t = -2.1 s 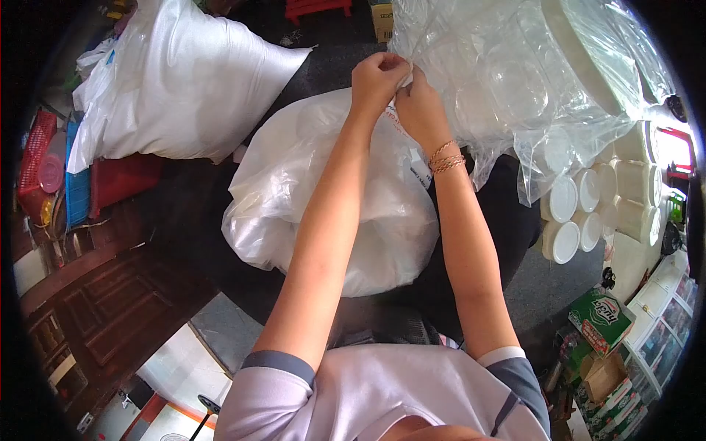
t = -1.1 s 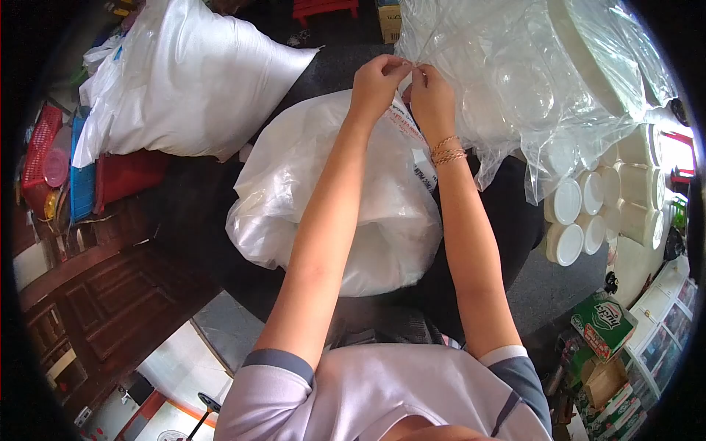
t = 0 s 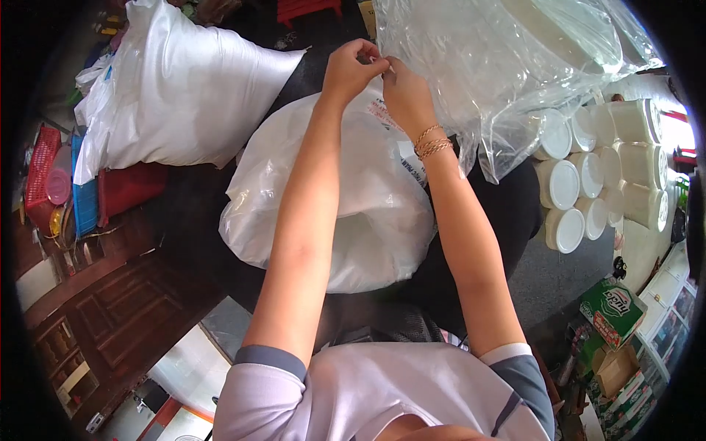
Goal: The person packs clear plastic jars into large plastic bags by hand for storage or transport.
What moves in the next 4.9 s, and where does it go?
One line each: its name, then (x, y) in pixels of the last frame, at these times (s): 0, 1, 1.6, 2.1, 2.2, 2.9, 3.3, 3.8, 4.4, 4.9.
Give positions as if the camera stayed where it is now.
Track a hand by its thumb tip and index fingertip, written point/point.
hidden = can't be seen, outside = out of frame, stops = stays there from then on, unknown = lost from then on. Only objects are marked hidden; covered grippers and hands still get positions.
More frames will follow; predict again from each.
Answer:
left hand: (385, 64)/(376, 55) (371, 51)/(384, 61) (390, 67)/(389, 64) (390, 69)/(388, 65) (390, 69)/(388, 65) (393, 67)/(388, 64) (386, 64)/(379, 62) (379, 60)/(384, 62) (386, 60)/(392, 63) (389, 72)/(388, 68)
right hand: (388, 69)/(385, 64) (386, 77)/(382, 73) (396, 74)/(403, 81) (391, 92)/(398, 97) (392, 90)/(398, 95) (387, 101)/(408, 71) (395, 104)/(406, 84) (395, 100)/(407, 76) (387, 75)/(396, 67) (391, 97)/(397, 88)

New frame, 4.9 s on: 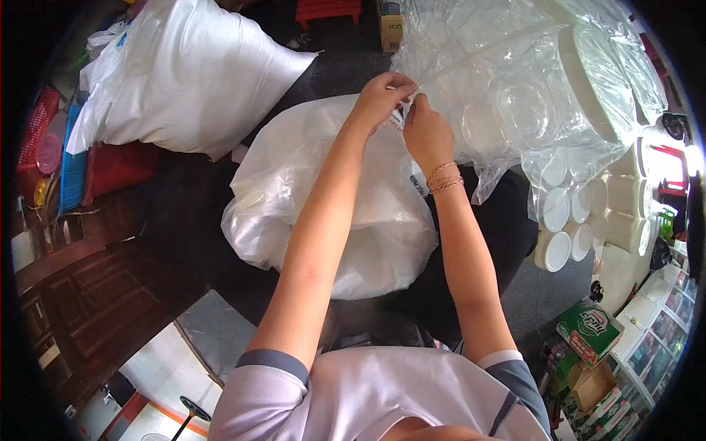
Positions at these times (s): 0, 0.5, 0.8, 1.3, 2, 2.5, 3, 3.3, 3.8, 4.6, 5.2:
large clear plastic bag of white-lidded jars: (524, 86) (521, 93) (523, 94) (523, 95) (522, 95) (520, 95) (516, 98) (519, 101) (513, 105) (517, 116) (516, 117)
left hand: (414, 89)/(412, 84) (410, 87)/(406, 85) (413, 85)/(407, 82) (412, 86)/(405, 79) (403, 87)/(404, 82) (411, 78)/(415, 79) (388, 51)/(410, 74) (394, 46)/(409, 76) (418, 87)/(413, 81) (393, 78)/(399, 79) (396, 85)/(397, 84)
right hand: (412, 112)/(418, 104) (405, 114)/(410, 108) (412, 111)/(419, 101) (419, 85)/(417, 83) (419, 85)/(417, 87) (420, 99)/(420, 103) (411, 101)/(414, 101) (414, 103)/(423, 114) (418, 102)/(416, 101) (414, 94)/(414, 88) (408, 88)/(412, 89)

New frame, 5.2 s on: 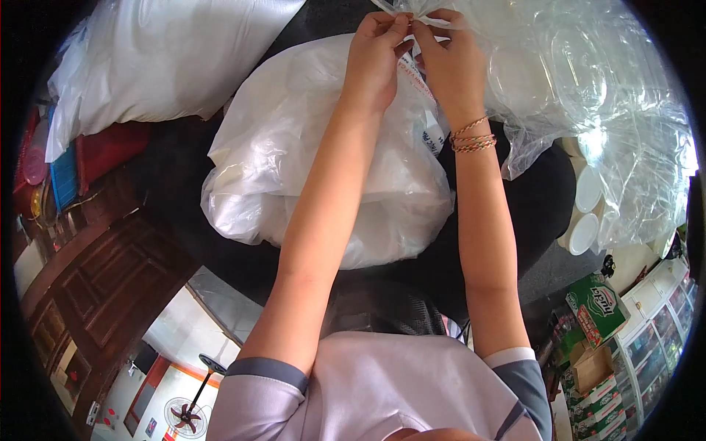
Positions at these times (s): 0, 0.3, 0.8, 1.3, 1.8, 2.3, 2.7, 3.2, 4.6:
large clear plastic bag of white-lidded jars: (563, 75) (566, 76) (565, 74) (566, 72) (547, 70) (550, 65) (546, 62) (557, 68) (557, 76)
left hand: (401, 18)/(403, 17) (403, 17)/(404, 20) (380, 24)/(399, 21) (428, 24)/(443, 24) (416, 33)/(418, 29) (412, 26)/(418, 22) (416, 27)/(415, 25) (416, 36)/(414, 25) (417, 21)/(413, 23)
right hand: (418, 22)/(424, 23) (423, 17)/(423, 18) (430, 17)/(428, 17) (435, 20)/(437, 7) (413, 23)/(428, 17) (431, 30)/(446, 26) (402, 43)/(425, 19) (425, 25)/(426, 30) (425, 18)/(422, 21)

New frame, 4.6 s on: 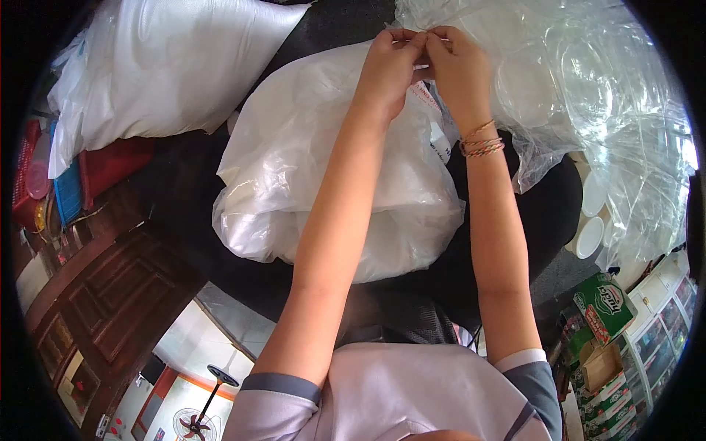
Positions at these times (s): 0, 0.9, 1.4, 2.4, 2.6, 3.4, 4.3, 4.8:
left hand: (425, 34)/(419, 35) (421, 31)/(430, 42) (419, 35)/(419, 33) (431, 34)/(425, 36) (429, 31)/(426, 32) (394, 21)/(390, 12) (436, 24)/(415, 28) (410, 32)/(405, 28)
right hand: (433, 32)/(428, 33) (435, 35)/(432, 39) (438, 34)/(439, 38) (440, 37)/(443, 38) (440, 35)/(443, 37) (437, 34)/(435, 33) (415, 39)/(400, 42) (445, 46)/(426, 51)

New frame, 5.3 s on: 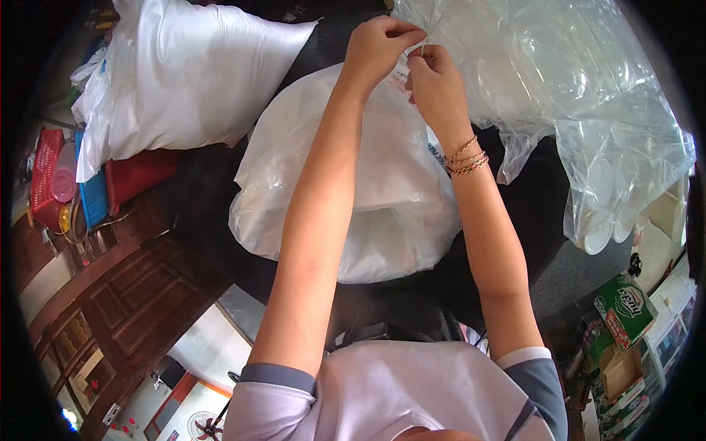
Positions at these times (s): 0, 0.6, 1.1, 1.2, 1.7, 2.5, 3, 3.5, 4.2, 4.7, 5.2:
large clear plastic bag of white-lidded jars: (546, 75) (544, 73) (548, 73) (547, 72) (541, 69) (553, 32) outside hidden outside hidden hidden
left hand: (422, 39)/(415, 32) (404, 42)/(397, 37) (411, 39)/(407, 30) (414, 38)/(409, 30) (408, 36)/(401, 30) (413, 23)/(408, 11) outside unknown
right hand: (413, 57)/(414, 57) (427, 44)/(418, 44) (422, 53)/(419, 46) (421, 54)/(418, 47) (416, 48)/(413, 52) (417, 33)/(421, 30) (440, 43)/outside (465, 81)/(471, 47) (484, 106)/(498, 72) unknown

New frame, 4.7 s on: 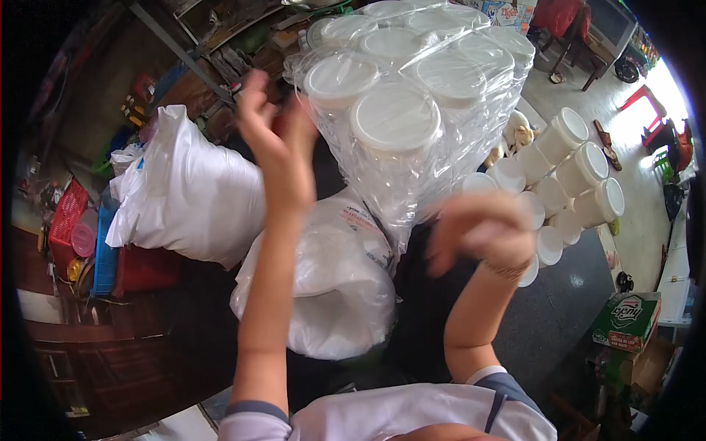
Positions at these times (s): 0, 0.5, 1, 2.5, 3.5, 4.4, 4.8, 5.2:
large clear plastic bag of white-lidded jars: (410, 110) (400, 112) (372, 129) (373, 124) (390, 139) (411, 156) (420, 171) (403, 178)
left hand: (304, 102)/(263, 81) (367, 128)/(333, 91) (258, 214)/(217, 210) (289, 182)/(246, 177) (489, 208)/(488, 195) (359, 201)/(360, 183) (358, 197)/(358, 189) (351, 195)/(352, 186)
right hand: (472, 241)/(435, 212) (502, 33)/(508, 27) (389, 55)/(430, 14) (438, 63)/(458, 56) (486, 82)/(488, 77) (400, 238)/(404, 224) (362, 208)/(370, 204) (353, 196)/(360, 197)

